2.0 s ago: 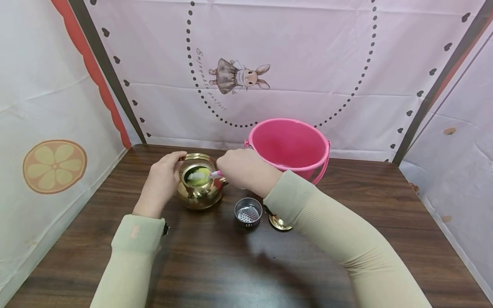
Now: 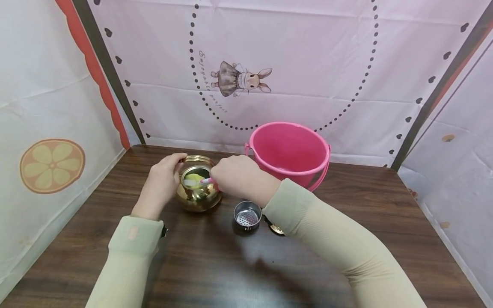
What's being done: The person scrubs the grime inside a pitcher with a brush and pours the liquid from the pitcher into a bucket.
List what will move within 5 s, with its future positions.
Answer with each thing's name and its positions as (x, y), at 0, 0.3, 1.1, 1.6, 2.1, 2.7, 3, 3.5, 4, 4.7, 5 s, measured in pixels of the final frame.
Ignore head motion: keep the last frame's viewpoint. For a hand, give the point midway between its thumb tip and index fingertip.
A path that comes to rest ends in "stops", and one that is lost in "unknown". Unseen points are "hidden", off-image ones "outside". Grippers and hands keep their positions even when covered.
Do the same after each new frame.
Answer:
right hand: (212, 184) (214, 183) (216, 182) (218, 180) (222, 178) (224, 175) (225, 175) (225, 174) (223, 175) (218, 177) (216, 177)

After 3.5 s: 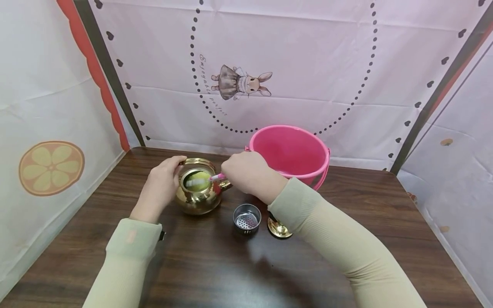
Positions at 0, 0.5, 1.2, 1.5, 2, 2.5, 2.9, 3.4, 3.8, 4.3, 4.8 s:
right hand: (225, 177) (223, 177) (218, 179) (216, 179) (214, 181) (216, 182) (217, 183) (220, 184) (221, 182) (223, 180) (227, 179)

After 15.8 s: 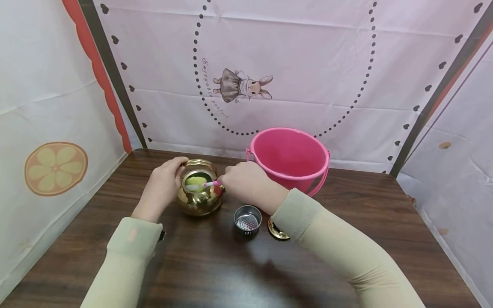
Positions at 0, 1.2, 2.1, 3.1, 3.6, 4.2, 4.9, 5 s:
right hand: (218, 183) (217, 185) (221, 185) (226, 181) (228, 179) (228, 179) (224, 181) (224, 181)

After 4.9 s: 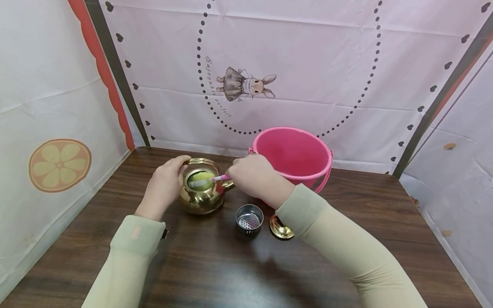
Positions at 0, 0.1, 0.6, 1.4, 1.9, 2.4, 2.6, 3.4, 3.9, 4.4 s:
right hand: (226, 179) (226, 179) (222, 180) (227, 179) (225, 179) (227, 179) (227, 178) (232, 179) (234, 181) (239, 186)

